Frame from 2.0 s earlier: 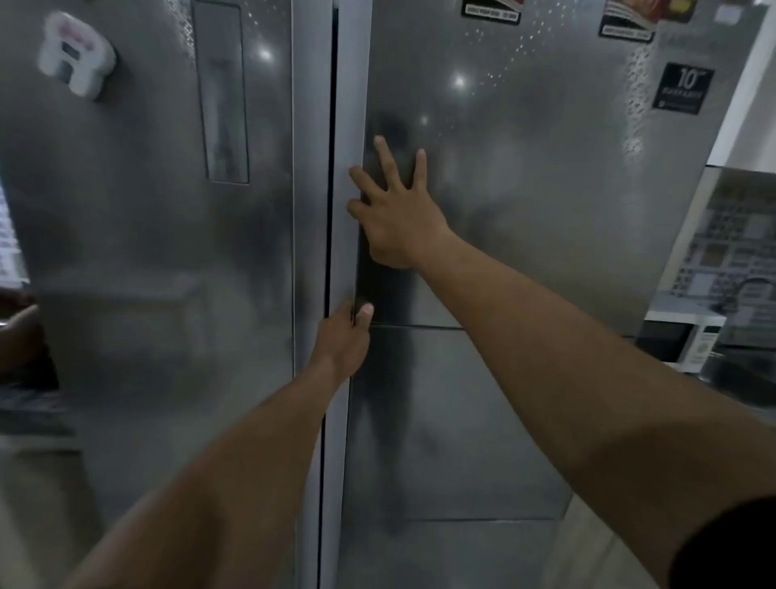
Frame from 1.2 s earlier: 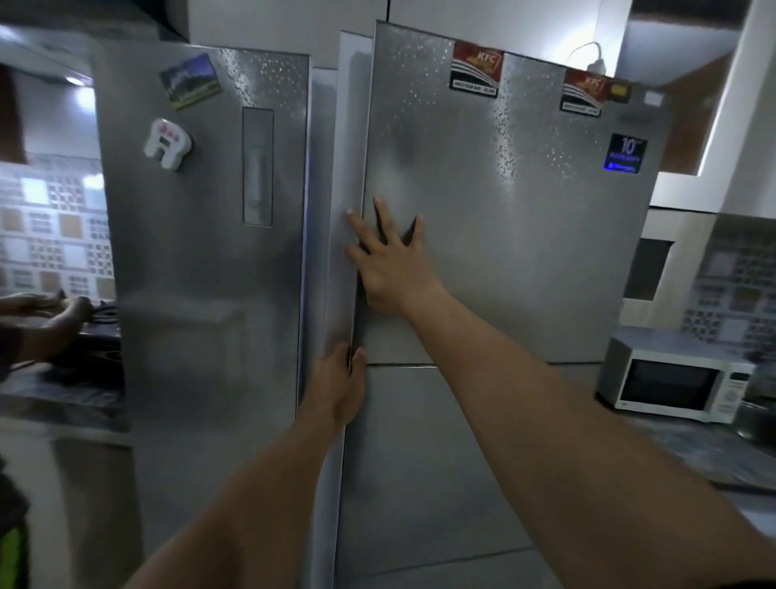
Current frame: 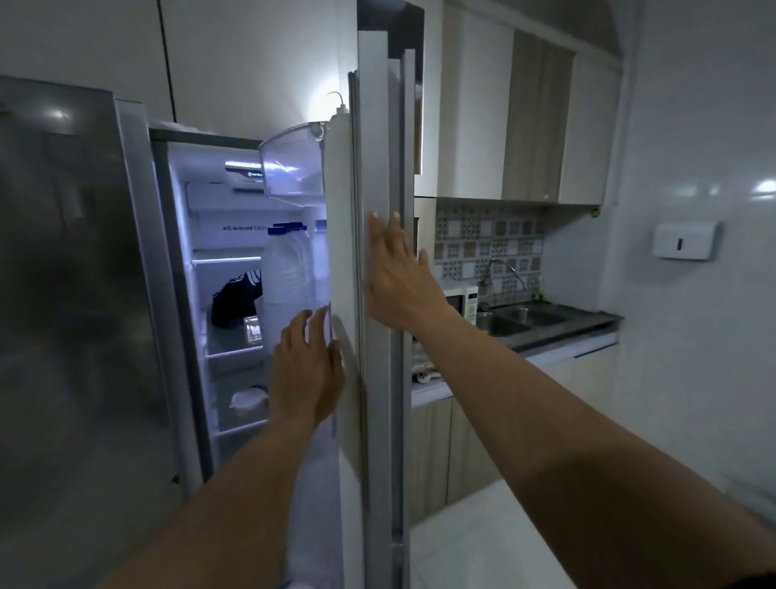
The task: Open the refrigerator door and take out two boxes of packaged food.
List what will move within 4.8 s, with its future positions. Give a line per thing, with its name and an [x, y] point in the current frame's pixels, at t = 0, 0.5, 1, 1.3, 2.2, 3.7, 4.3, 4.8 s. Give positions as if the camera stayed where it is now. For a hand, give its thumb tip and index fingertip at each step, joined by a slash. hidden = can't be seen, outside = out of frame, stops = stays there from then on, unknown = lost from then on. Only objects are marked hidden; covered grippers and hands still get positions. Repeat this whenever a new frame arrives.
steel refrigerator door with KFC stickers: [376, 340] [402, 348] [441, 341] [457, 331] [457, 321] [472, 307] [476, 314] [476, 314]
left hand: [334, 341]/[323, 310] [389, 337]/[380, 305] [465, 332]/[458, 304] [480, 318]/[470, 291] [473, 302]/[461, 272] [502, 291]/[484, 267] [497, 285]/[485, 258] [398, 287]/[386, 258]
right hand: [371, 281]/[378, 213] [444, 296]/[466, 233] [486, 303]/[501, 289] [505, 298]/[527, 283] [512, 294]/[541, 265] [530, 287]/[549, 258] [522, 277]/[536, 242] [435, 265]/[445, 231]

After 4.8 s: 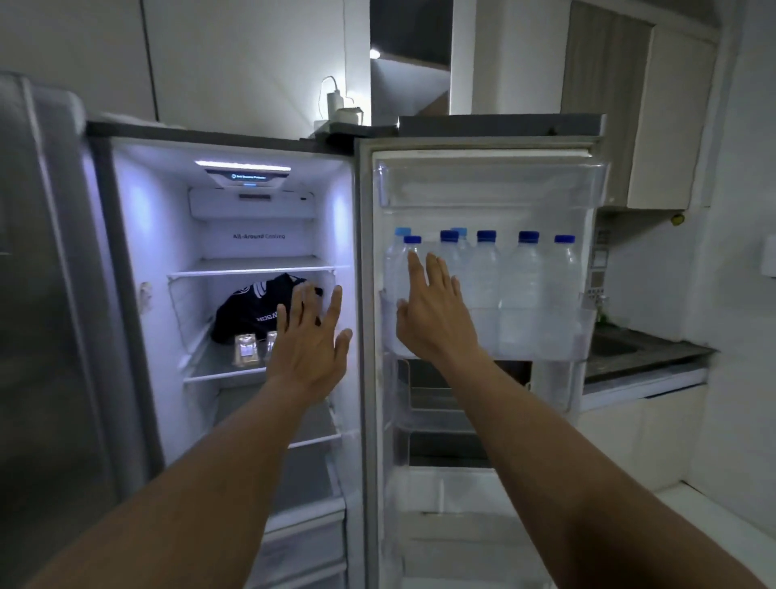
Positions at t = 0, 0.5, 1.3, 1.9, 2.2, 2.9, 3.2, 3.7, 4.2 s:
clear plastic sandwich box: [246, 350] [246, 350] [246, 350] [246, 350] [237, 346] [235, 346] [233, 346] [228, 336] [227, 340]
clear plastic sandwich box: [272, 345] [272, 345] [272, 345] [272, 345] [269, 342] [276, 341] [276, 340] [273, 329] [276, 336]
left hand: [345, 326]/[334, 283] [234, 345]/[222, 310] [234, 335]/[225, 315] [245, 339]/[243, 329] [244, 337]/[240, 327] [255, 352]/[236, 331] [252, 353]/[236, 334] [247, 346]/[229, 324] [241, 356]/[225, 327]
right hand: [399, 297]/[417, 248] [290, 338]/[299, 296] [274, 332]/[283, 309] [266, 337]/[268, 325] [259, 338]/[271, 326] [264, 354]/[276, 325] [261, 352]/[276, 325] [259, 340]/[276, 316] [259, 352]/[282, 325]

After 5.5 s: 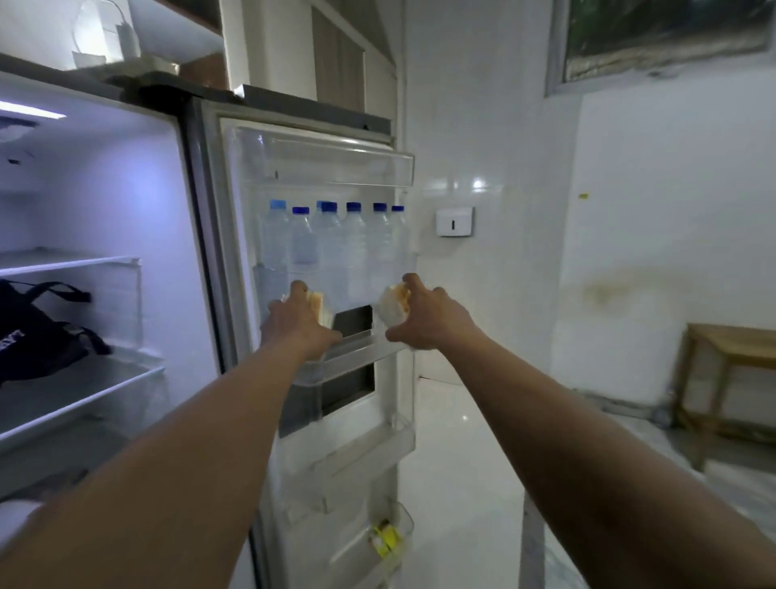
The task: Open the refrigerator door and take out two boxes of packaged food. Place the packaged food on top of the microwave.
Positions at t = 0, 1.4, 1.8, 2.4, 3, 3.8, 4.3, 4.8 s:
clear plastic sandwich box: [308, 315] [480, 269] [467, 260] [427, 255] [370, 257] [308, 258] [279, 266] [263, 277]
clear plastic sandwich box: [398, 307] [526, 268] [502, 257] [449, 251] [388, 254] [319, 256] [292, 266] [278, 274]
left hand: [344, 338]/[308, 292] [494, 281]/[477, 259] [477, 269]/[463, 252] [437, 263]/[421, 249] [380, 264]/[365, 251] [316, 263]/[301, 252] [290, 269]/[272, 260] [273, 280]/[257, 269]
right hand: [385, 337]/[404, 281] [523, 278]/[533, 253] [500, 265]/[508, 245] [451, 257]/[452, 241] [392, 259]/[391, 245] [324, 260]/[323, 248] [297, 269]/[294, 257] [281, 275]/[279, 264]

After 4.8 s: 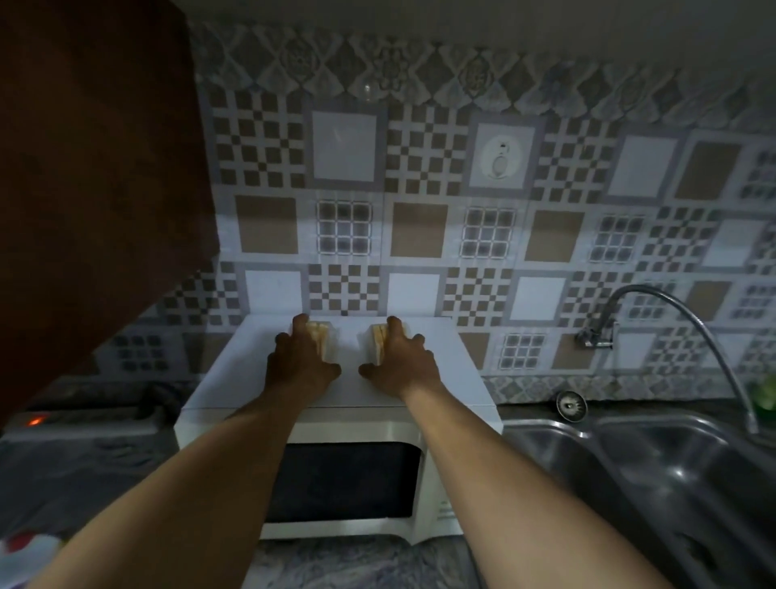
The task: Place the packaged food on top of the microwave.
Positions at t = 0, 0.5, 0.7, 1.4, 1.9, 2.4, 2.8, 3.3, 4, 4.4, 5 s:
left hand: [338, 368]/[306, 317] [344, 357]/[306, 310] [346, 358]/[307, 308] [322, 317]/[304, 292] [186, 310]/[159, 304] unknown
right hand: [361, 366]/[393, 319] [363, 357]/[390, 307] [360, 354]/[393, 305] [370, 327]/[394, 295] [281, 307]/[291, 258] unknown

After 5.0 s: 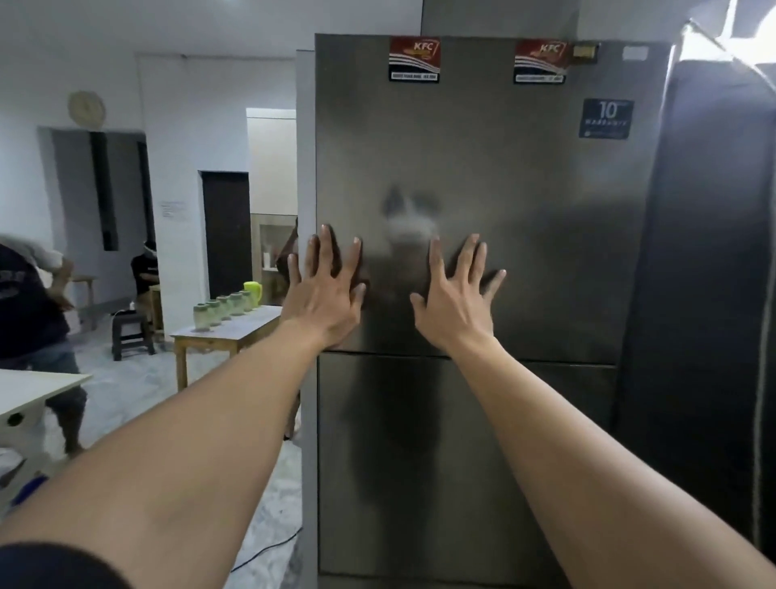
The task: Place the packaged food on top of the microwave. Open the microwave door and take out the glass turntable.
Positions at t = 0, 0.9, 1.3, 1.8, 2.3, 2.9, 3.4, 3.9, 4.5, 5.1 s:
steel refrigerator door with KFC stickers: [473, 352] [455, 307] [463, 309] [486, 309] [497, 299] [480, 297] [480, 297] hidden hidden hidden
left hand: [364, 280]/[356, 235] [398, 249]/[388, 217] [430, 254]/[424, 225] [472, 257]/[470, 230] [502, 263]/[504, 239] [512, 271]/[523, 244] [567, 315]/[609, 279] outside unknown
right hand: [416, 293]/[440, 236] [424, 248]/[436, 213] [459, 255]/[467, 223] [490, 257]/[500, 226] [517, 269]/[523, 237] [527, 285]/[549, 253] [588, 376]/[653, 330] unknown

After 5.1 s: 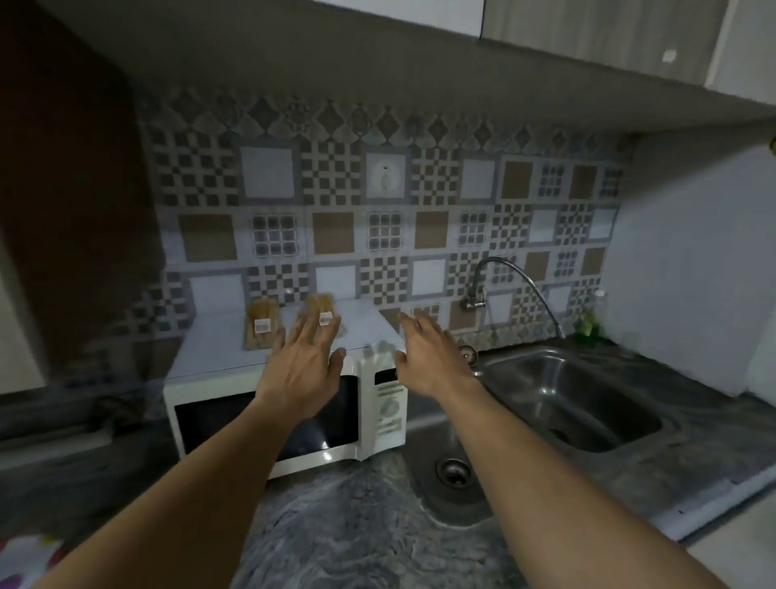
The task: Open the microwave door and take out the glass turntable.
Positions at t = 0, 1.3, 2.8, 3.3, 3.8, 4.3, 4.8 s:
white microwave door with dark window: [269, 424] [271, 426] [296, 431] [283, 478] [221, 534] [130, 548] [145, 458]
left hand: [342, 346]/[336, 311] [367, 388]/[368, 405] [345, 363]/[334, 373] [300, 389]/[262, 395] [245, 430]/[188, 434] [214, 419]/[170, 404] [257, 359]/[234, 336]
right hand: [400, 350]/[405, 310] [383, 356]/[381, 346] [390, 358]/[384, 361] [340, 371]/[339, 363] [314, 390]/[310, 360] [291, 391]/[294, 356] [309, 343]/[318, 338]

